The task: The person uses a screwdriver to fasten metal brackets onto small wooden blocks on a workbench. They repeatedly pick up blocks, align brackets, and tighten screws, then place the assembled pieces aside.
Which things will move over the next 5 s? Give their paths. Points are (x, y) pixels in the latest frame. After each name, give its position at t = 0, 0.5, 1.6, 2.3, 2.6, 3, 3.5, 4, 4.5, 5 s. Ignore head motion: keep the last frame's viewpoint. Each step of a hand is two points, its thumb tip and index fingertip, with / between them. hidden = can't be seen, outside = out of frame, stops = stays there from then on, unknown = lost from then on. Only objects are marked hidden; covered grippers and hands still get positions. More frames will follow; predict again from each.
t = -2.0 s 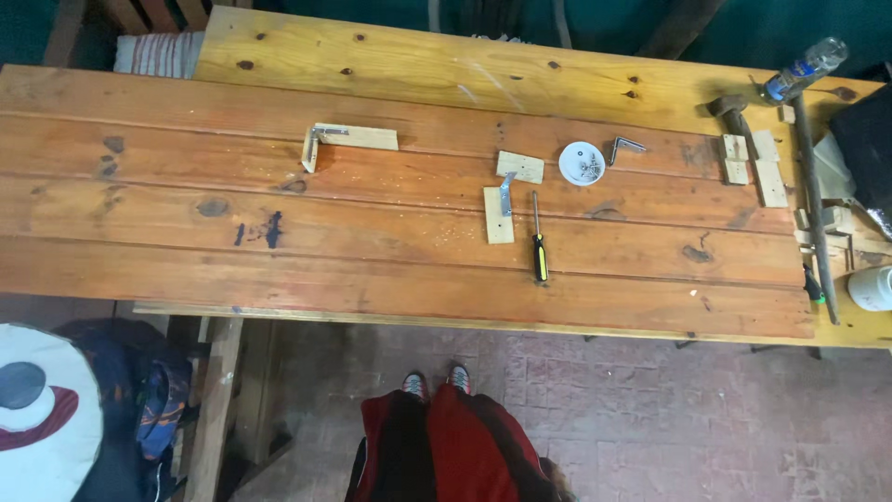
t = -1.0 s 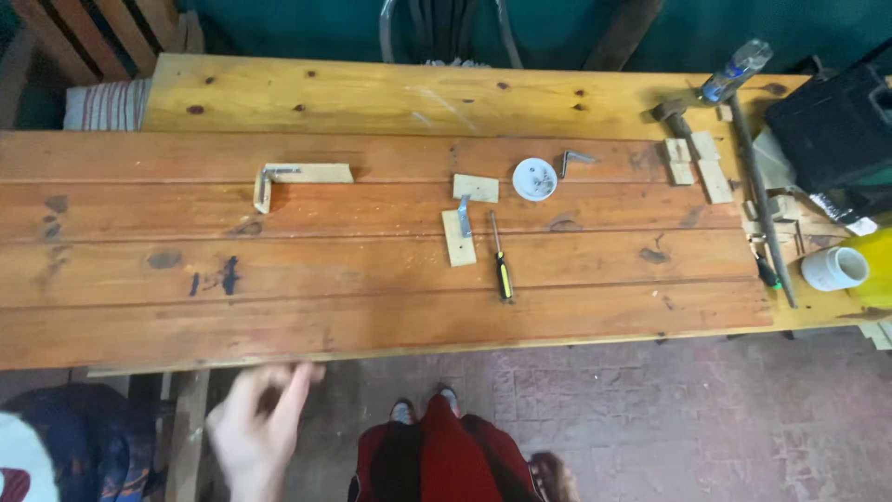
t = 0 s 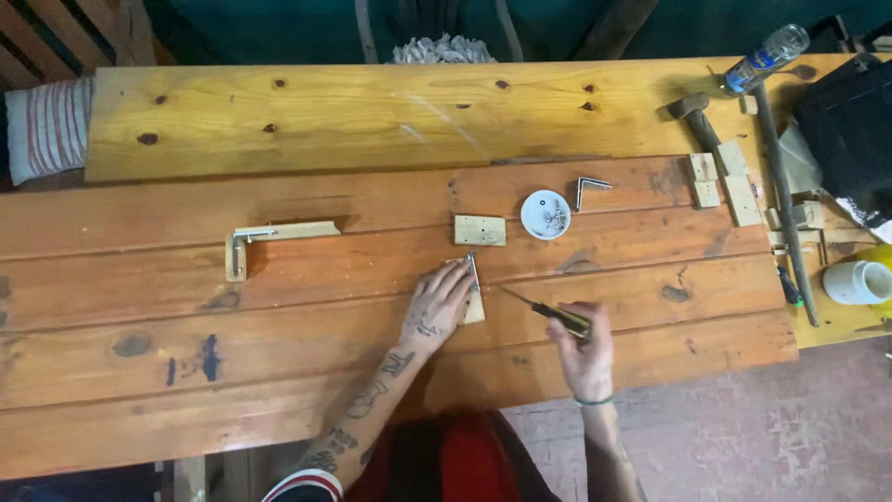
black and yellow screwdriver: (545, 311) (507, 269) (501, 260) (495, 239) (482, 255) (474, 250) (475, 254) (483, 259) (489, 253) (496, 246)
small wooden block with holes: (470, 297) (472, 297) (472, 297) (471, 296) (472, 295) (473, 296) (475, 295) (478, 292) (480, 296) (486, 290)
left hand: (467, 297)/(471, 278) (467, 294)/(473, 272) (466, 293)/(472, 272) (467, 292)/(472, 269) (467, 292)/(473, 270) (467, 292)/(474, 271) (469, 289)/(474, 270) (473, 290)/(479, 268) (474, 289)/(478, 269) (478, 283)/(483, 259)
right hand: (549, 321)/(560, 307) (511, 270)/(521, 257) (505, 256)/(519, 247) (499, 225)/(516, 217) (476, 248)/(501, 243) (476, 230)/(499, 252) (479, 247)/(499, 260) (494, 272)/(499, 263) (507, 267)/(498, 269) (487, 250)/(490, 231)

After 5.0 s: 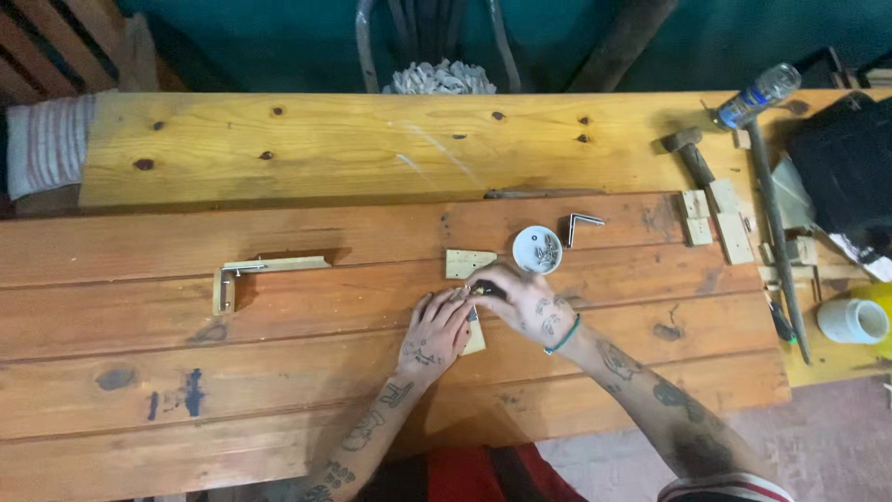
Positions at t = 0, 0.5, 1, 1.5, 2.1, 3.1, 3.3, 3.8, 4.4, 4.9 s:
black and yellow screwdriver: (482, 291) (496, 276) (498, 286) (526, 301) (514, 301) (487, 305) (505, 298) stops
right hand: (473, 294)/(477, 275) (486, 286)/(488, 266) (495, 294)/(494, 284) (525, 297)/(533, 282) (510, 302)/(514, 289) (508, 315)/(490, 315) (489, 317)/(488, 286) (492, 306)/(497, 283) (514, 300)/(505, 282) (518, 306)/(505, 279)

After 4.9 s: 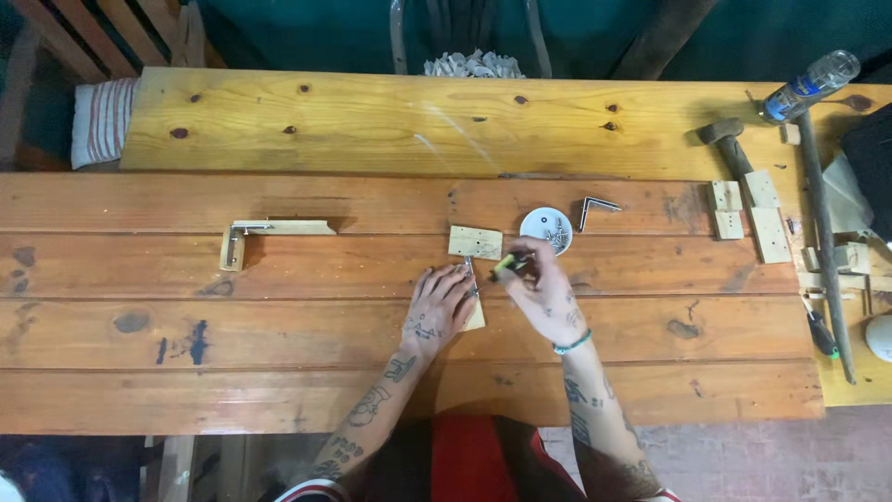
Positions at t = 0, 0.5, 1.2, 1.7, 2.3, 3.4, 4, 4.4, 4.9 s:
black and yellow screwdriver: (500, 269) (501, 266) (511, 265) (519, 262) (494, 265) (554, 278) (549, 288) stops
left hand: (475, 299)/(473, 279) (476, 300)/(473, 281) (474, 299)/(473, 278) (475, 299)/(473, 278) (476, 300)/(474, 280) (477, 301)/(476, 283) (475, 302)/(457, 264) stops
right hand: (514, 278)/(501, 248) (512, 280)/(502, 245) (500, 271)/(511, 245) (514, 269)/(523, 249) (483, 266)/(491, 248) (587, 276)/(586, 263) (502, 295)/(504, 278) (467, 289)/(475, 282) (471, 289)/(474, 281)

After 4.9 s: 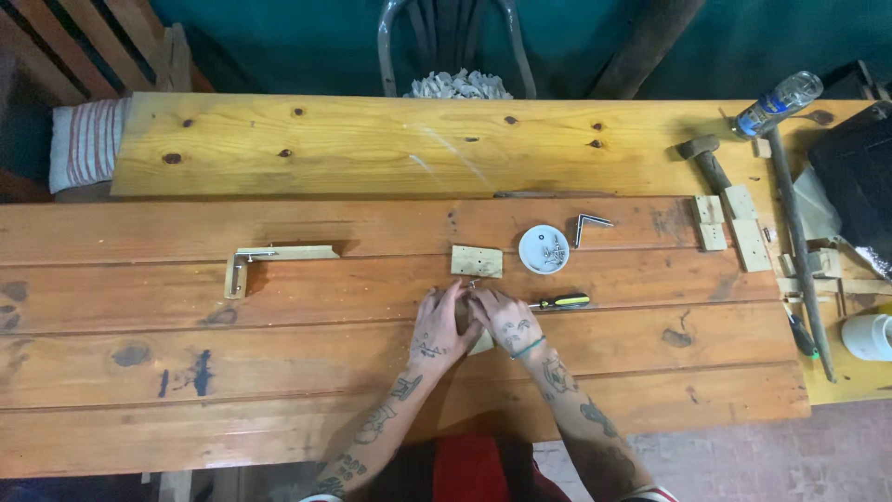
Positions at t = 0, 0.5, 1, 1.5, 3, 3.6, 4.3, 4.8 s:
small wooden block with holes: (478, 333) (480, 333) (475, 327) (476, 326) (487, 322) (473, 326) (443, 333) (455, 341)
small wooden block with holes: (477, 261) (477, 261) (477, 261) (477, 261) (477, 261) (475, 260) (435, 318) (446, 327)
metal L-bracket: (471, 291) (474, 302) (473, 300) (485, 307) (566, 208) (584, 207) stops
left hand: (479, 325)/(461, 283) (482, 323)/(463, 284) (476, 325)/(470, 294) (473, 326)/(470, 297) (474, 321)/(468, 302) (460, 319)/(449, 305) (382, 336)/(384, 330) (389, 344)/(393, 336)
right hand: (473, 306)/(475, 298) (490, 300)/(487, 301) (531, 255)/(535, 249) (506, 299)/(499, 295) (572, 222)/(574, 205) (488, 291)/(487, 274) (430, 343)/(441, 326) (450, 358)/(462, 336)

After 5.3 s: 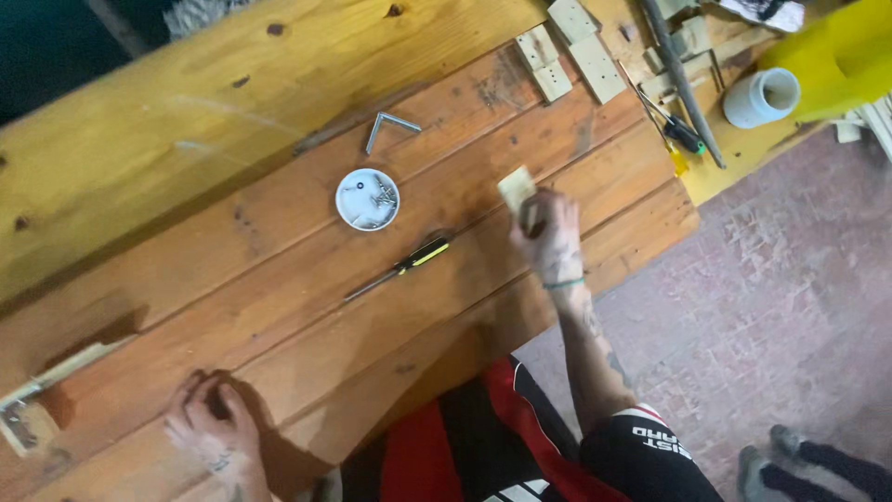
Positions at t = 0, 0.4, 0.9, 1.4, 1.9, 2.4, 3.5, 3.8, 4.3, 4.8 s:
black and yellow screwdriver: (401, 268) (401, 268) (401, 268) (401, 268) (401, 268) (401, 268) (389, 275) (370, 310) (232, 411) (252, 405)
small wooden block with holes: (530, 215) (502, 97) (495, 109) (469, 144) stops
small wooden block with holes: (520, 192) (490, 75) (484, 75) (450, 116) stops
L-shaped assembly of wooden blocks and bracket: (42, 386) (42, 386) (42, 386) (42, 386) (109, 358) (214, 357) (263, 333) stops
left hand: (232, 379)/(221, 378) (255, 386)/(228, 374) (228, 384)/(206, 380) (124, 450)/(117, 445) (106, 401)/(88, 394) (281, 372)/(257, 355) (297, 365)/(280, 350) (295, 366)/(279, 351) stops
right hand: (506, 225)/(519, 206) (480, 113)/(495, 94) (470, 125)/(481, 98) (171, 309)/(152, 303) (172, 323)/(183, 302) (210, 351)/(205, 338) (416, 282)/(407, 255) (382, 316)/(373, 292) (259, 393)/(243, 363) (279, 385)/(273, 358)

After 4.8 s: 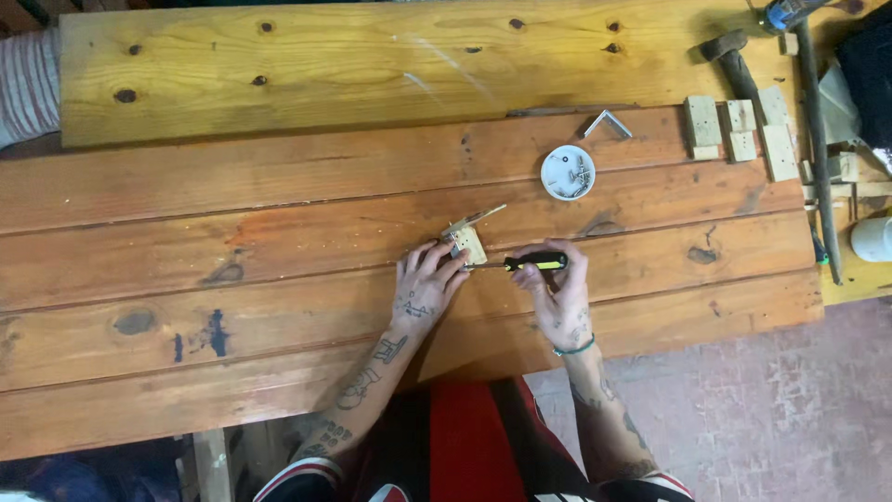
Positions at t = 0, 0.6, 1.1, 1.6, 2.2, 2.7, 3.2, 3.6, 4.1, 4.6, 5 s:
black and yellow screwdriver: (519, 264) (512, 265) (512, 261) (503, 272) (505, 267) (511, 259) (514, 242) (511, 232) (502, 234) (495, 241) (495, 233)
right hand: (526, 263)/(542, 236) (519, 262)/(543, 247) (507, 261)/(530, 238) (510, 277)/(505, 249) (527, 268)/(512, 239) (525, 271)/(517, 236) (518, 240)/(520, 214) (513, 229)/(518, 207) (503, 225)/(518, 219) (487, 260)/(476, 234) (487, 244)/(485, 207)

